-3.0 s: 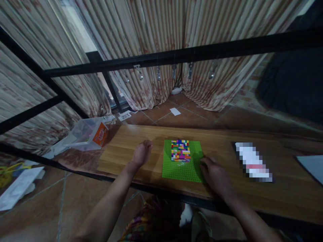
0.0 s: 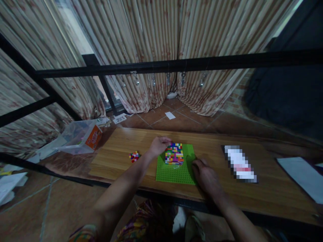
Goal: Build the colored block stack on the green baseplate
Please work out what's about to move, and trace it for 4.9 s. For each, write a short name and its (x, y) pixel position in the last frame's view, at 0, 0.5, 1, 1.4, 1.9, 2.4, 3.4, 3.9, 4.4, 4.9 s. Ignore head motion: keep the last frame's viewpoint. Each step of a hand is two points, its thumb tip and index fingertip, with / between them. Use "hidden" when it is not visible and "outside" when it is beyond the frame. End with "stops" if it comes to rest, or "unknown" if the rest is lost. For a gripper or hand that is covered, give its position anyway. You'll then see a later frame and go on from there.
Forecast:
pile of loose colored bricks: (135, 157) (135, 157) (135, 157) (135, 157) (135, 157) (135, 157) (137, 155) (136, 155) (138, 157) (141, 157)
left hand: (170, 144)/(172, 142) (179, 142)/(183, 141) (178, 143)/(182, 143) (188, 145)/(187, 143) (194, 150)/(185, 139) (195, 151)/(188, 140) (141, 160)/(142, 161) (145, 159)/(146, 161) (131, 156)/(135, 152) (138, 158)/(140, 155)

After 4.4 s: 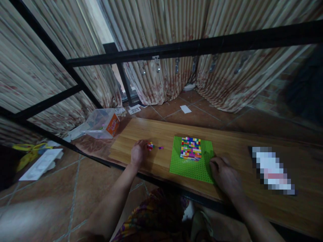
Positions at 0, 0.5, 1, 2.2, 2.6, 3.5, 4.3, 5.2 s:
pile of loose colored bricks: (152, 147) (156, 147) hidden (158, 149) (158, 148) (160, 148) stops
left hand: (146, 145)/(150, 142) (152, 148)/(154, 145) unknown

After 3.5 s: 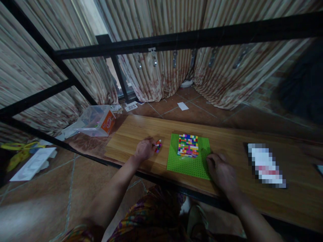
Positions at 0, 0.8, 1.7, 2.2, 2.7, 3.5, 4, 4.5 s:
left hand: (156, 146)/(156, 147) (155, 143)/(155, 144) (156, 145)/(156, 147) (157, 145)/(155, 143) (154, 145)/(155, 146) (160, 145)/(158, 143) (159, 141)/(160, 141) (154, 136)/(155, 135)

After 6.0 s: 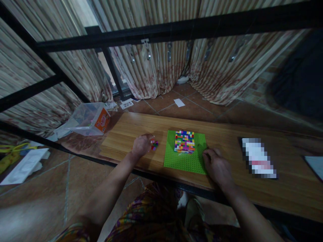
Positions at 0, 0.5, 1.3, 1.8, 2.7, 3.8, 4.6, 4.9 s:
small red brick: hidden hidden hidden hidden (152, 145) (155, 152) stops

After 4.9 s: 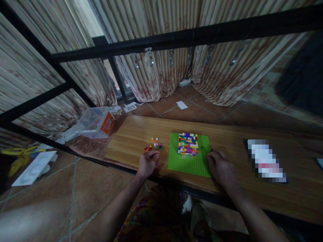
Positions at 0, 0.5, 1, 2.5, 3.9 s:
small red brick: (157, 154) (165, 160) (174, 161) (181, 134) hidden
left hand: (159, 155)/(160, 154) (168, 162)/(166, 161) (177, 164)/(175, 161) (167, 159)/(168, 161) (164, 157)/(164, 151)
right hand: (209, 157)/(208, 158) (185, 165)/(181, 163) (175, 164)/(174, 165) (181, 133)/(181, 134) (172, 152)/(171, 151)

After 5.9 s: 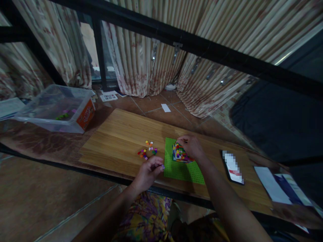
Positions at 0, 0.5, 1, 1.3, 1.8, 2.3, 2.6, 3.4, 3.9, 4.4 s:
small lilac brick: (163, 167) (162, 165) (164, 165) (164, 167) (164, 167) (182, 178) (194, 189) (204, 210) (218, 218) (229, 222)
left hand: (164, 168)/(164, 163) (164, 167)/(164, 165) (165, 168)/(165, 164) (166, 169)/(164, 166) (165, 169)/(164, 169) (181, 182)/(179, 177) (192, 192)/(189, 184) (178, 193)/(169, 181) (181, 196)/(172, 185) (185, 196)/(178, 188)
right hand: (179, 140)/(177, 143) (188, 144)/(185, 142) (176, 182)/(170, 180) (179, 190)/(173, 187) (176, 187)/(170, 182) (188, 183)/(182, 186) (202, 192)/(194, 191) (208, 214)/(200, 208) (225, 223)/(215, 217) (235, 229)/(225, 220)

